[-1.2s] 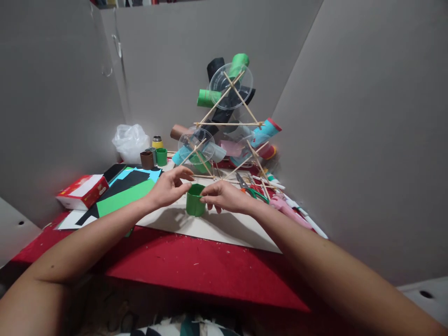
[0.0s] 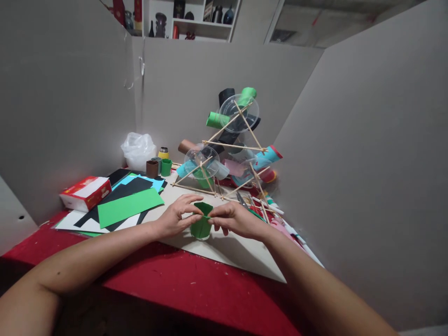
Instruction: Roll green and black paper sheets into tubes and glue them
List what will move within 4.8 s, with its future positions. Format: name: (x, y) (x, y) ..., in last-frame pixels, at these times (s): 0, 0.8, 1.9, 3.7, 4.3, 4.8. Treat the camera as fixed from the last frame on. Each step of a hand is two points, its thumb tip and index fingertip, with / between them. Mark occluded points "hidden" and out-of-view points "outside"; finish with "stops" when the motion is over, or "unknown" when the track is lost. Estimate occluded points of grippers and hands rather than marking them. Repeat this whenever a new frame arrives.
green paper tube: (201, 221) (217, 191) (202, 205) hidden (215, 198) (212, 198)
left hand: (201, 217)/(205, 217) (194, 200)/(195, 194) (202, 209)/(197, 213) unknown
right hand: (207, 223)/(207, 228) (233, 195)/(233, 200) (216, 209)/(215, 215) unknown

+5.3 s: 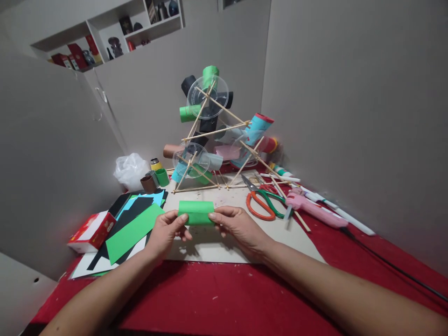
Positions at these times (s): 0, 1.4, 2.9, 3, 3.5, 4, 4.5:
green paper tube: (196, 213) (191, 219) (189, 220) (190, 220) (193, 226) stops
left hand: (190, 216)/(190, 221) (190, 219)/(196, 224) (186, 219)/(196, 218) (187, 221)/(198, 221) (190, 228)/(200, 234) (192, 233)/(199, 235) (191, 234)/(200, 232)
right hand: (207, 216)/(209, 221) (202, 218)/(210, 230) (202, 216)/(204, 222) (200, 221)/(206, 229) (202, 229)/(219, 243) (203, 230)/(217, 243) (201, 233)/(214, 246)

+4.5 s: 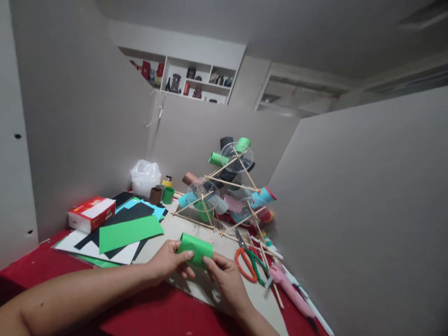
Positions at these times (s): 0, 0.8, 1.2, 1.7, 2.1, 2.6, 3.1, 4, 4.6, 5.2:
green paper tube: (195, 249) (195, 250) (194, 251) (195, 252) (201, 251) (211, 243) (211, 241) (202, 249) stops
left hand: (198, 254)/(200, 257) (197, 254)/(199, 261) (197, 256)/(198, 263) (196, 260)/(198, 264) (196, 255)/(196, 252) (190, 244)/(190, 233) (186, 247)/(191, 234) (198, 245)/(197, 261) (197, 248)/(197, 259) (199, 250)/(199, 259)
right hand: (204, 257)/(208, 275) (203, 258)/(203, 270) (202, 258)/(203, 271) (202, 261)/(204, 273) (209, 255)/(208, 268) (223, 246)/(225, 257) (222, 244)/(224, 254) (208, 259)/(208, 270) (210, 255)/(207, 266) (211, 256)/(213, 272)

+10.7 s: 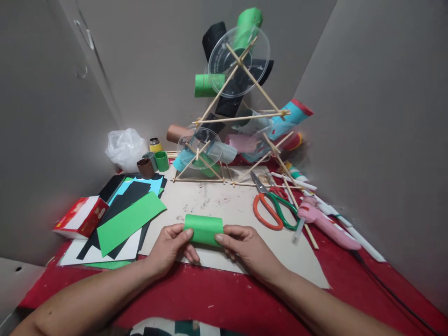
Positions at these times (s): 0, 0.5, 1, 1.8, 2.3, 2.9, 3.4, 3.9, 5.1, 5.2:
left hand: (195, 229)/(199, 236) (199, 239)/(203, 239) (199, 237)/(201, 242) (197, 237)/(201, 239) (198, 243)/(203, 245) (201, 253)/(206, 246) (198, 250)/(204, 256) (193, 235)/(199, 246) (197, 236)/(202, 242) (198, 238)/(202, 243)
right hand: (215, 235)/(223, 247) (214, 236)/(223, 250) (213, 238)/(216, 245) (212, 239)/(219, 249) (211, 240)/(219, 250) (213, 244)/(213, 247) (214, 249)/(213, 253) (215, 241)/(221, 249) stops

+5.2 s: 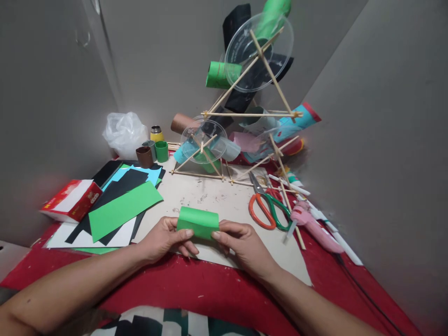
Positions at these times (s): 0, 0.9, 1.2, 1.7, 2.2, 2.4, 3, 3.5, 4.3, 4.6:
green paper tube: (197, 223) (192, 215) (188, 208) (192, 212) (189, 213) (194, 220) (192, 215) (203, 221) (206, 221) (209, 221)
pink hot glue gun: (315, 229) (315, 229) (315, 229) (302, 215) (336, 222) (369, 229) (257, 213) (251, 226) (257, 227) (261, 227)
left hand: (196, 230)/(199, 236) (191, 234)/(195, 238) (189, 227)/(193, 229) (191, 233)/(195, 234) (190, 231)/(195, 236) (193, 229)/(197, 232) (191, 222)/(194, 221) (203, 233)/(206, 235) stops
right hand: (212, 234)/(216, 242) (212, 234)/(209, 227) (272, 216)/(265, 203) (311, 229)/(305, 222) unknown

